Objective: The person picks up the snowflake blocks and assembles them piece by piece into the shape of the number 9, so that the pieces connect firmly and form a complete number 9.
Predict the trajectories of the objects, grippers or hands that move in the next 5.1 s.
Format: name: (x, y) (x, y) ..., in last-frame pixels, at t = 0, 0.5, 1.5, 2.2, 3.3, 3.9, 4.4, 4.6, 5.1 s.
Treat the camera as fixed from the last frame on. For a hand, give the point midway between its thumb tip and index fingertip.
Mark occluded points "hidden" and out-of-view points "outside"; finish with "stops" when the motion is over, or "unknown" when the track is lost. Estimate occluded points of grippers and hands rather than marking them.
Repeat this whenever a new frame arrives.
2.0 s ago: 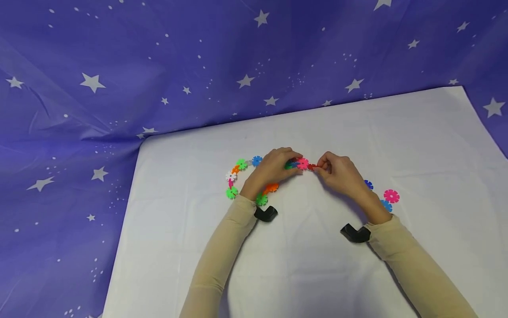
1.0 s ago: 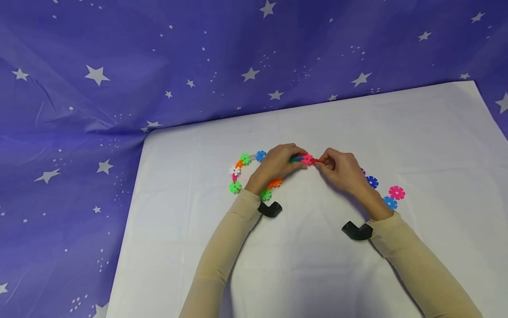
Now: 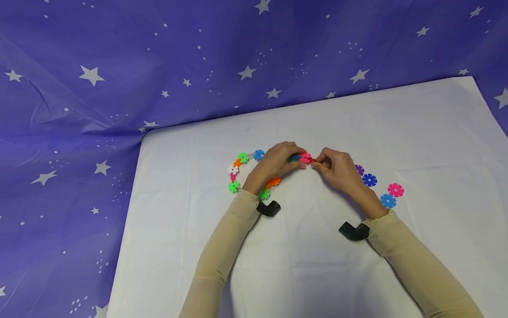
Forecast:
multicolored snowflake block assembly: (269, 163) (269, 163) (269, 163) (269, 164) (270, 165) (270, 160) (271, 157) (270, 156) (268, 151)
red snowflake block: (315, 161) (313, 161) (314, 162) (313, 164) (310, 164) (310, 164) (311, 163) (310, 162) (308, 154)
purple snowflake block: (359, 170) (356, 170) (326, 167) (323, 169) (317, 169) (315, 170) (316, 170) (314, 169) (314, 159)
left hand: (306, 160) (302, 160) (310, 160) (311, 161) (282, 153) (250, 149) (244, 143) (244, 142) (241, 139)
right hand: (315, 165) (353, 167) (328, 165) (326, 166) (318, 167) (316, 168) (317, 166) (315, 168) (316, 158)

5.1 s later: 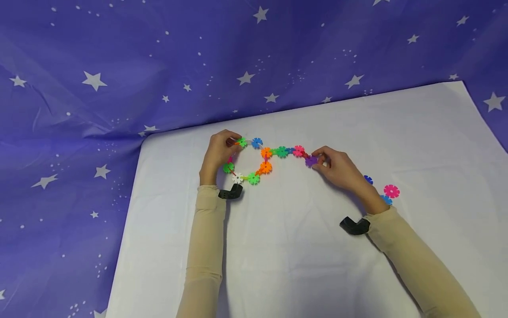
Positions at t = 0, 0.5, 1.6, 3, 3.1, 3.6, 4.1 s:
dark blue snowflake block: (367, 180) (367, 180) (329, 167) (319, 163) stops
left hand: (240, 143) (243, 137) (313, 160) (314, 161) stops
right hand: (313, 160) (354, 170) (336, 170) (324, 166) (325, 166) (319, 166) (321, 171)

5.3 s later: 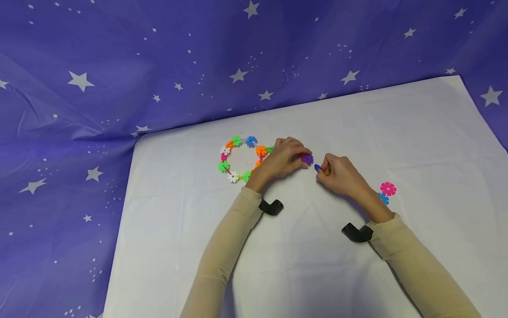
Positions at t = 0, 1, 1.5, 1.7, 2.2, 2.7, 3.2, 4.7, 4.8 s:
pink snowflake block: (387, 188) (387, 188) (387, 188) (387, 188) (387, 188) (387, 187) (346, 168) (313, 164) (313, 164)
right hand: (322, 173) (318, 170) (317, 170) (318, 169) (379, 180) (386, 189) (345, 170) (315, 169) (315, 168)

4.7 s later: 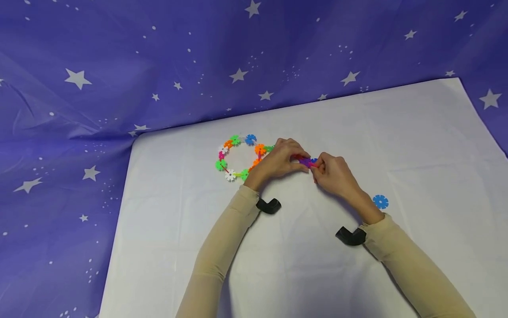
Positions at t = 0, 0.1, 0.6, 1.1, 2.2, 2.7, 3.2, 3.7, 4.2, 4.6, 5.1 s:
left hand: (309, 165) (310, 165) (308, 161) (307, 160) (309, 162) (309, 164) (310, 163) (310, 164) (309, 164) (311, 164) (319, 172)
right hand: (315, 170) (314, 169) (317, 167) (316, 166) (318, 164) (321, 163) (320, 167) (317, 167) (316, 165) (359, 184) (377, 200)

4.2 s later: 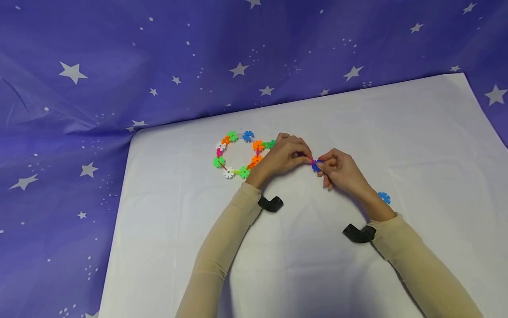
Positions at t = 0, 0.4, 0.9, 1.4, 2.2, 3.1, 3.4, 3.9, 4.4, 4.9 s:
light blue snowflake block: (383, 199) (383, 199) (380, 194) (337, 173) (327, 171) (322, 174) stops
left hand: (311, 161) (312, 161) (320, 169) (320, 170) (317, 168) (316, 171) (315, 172) (315, 170) (301, 158) (243, 143)
right hand: (317, 162) (361, 182) (379, 197) (334, 174) (325, 172) (321, 177) (318, 180) (318, 181) (318, 181) (317, 169)

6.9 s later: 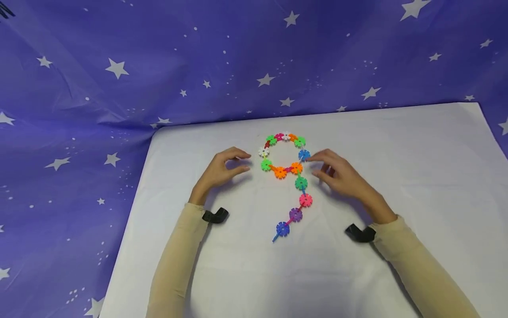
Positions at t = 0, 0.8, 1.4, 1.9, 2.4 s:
multicolored snowflake block assembly: (296, 169) (298, 168) (304, 168) (302, 171) (310, 173)
red snowflake block: (301, 208) (306, 207) (307, 208) (310, 210) (313, 214)
purple snowflake block: (295, 215) (301, 214) (300, 214) (305, 217) (306, 220)
pink snowflake block: (289, 222) (294, 222) (293, 221) (298, 224) (299, 227)
left hand: (249, 165) (291, 236) (287, 235) (287, 237) (285, 239)
right hand: (308, 170) (301, 144) (316, 144) (301, 150) (310, 154)

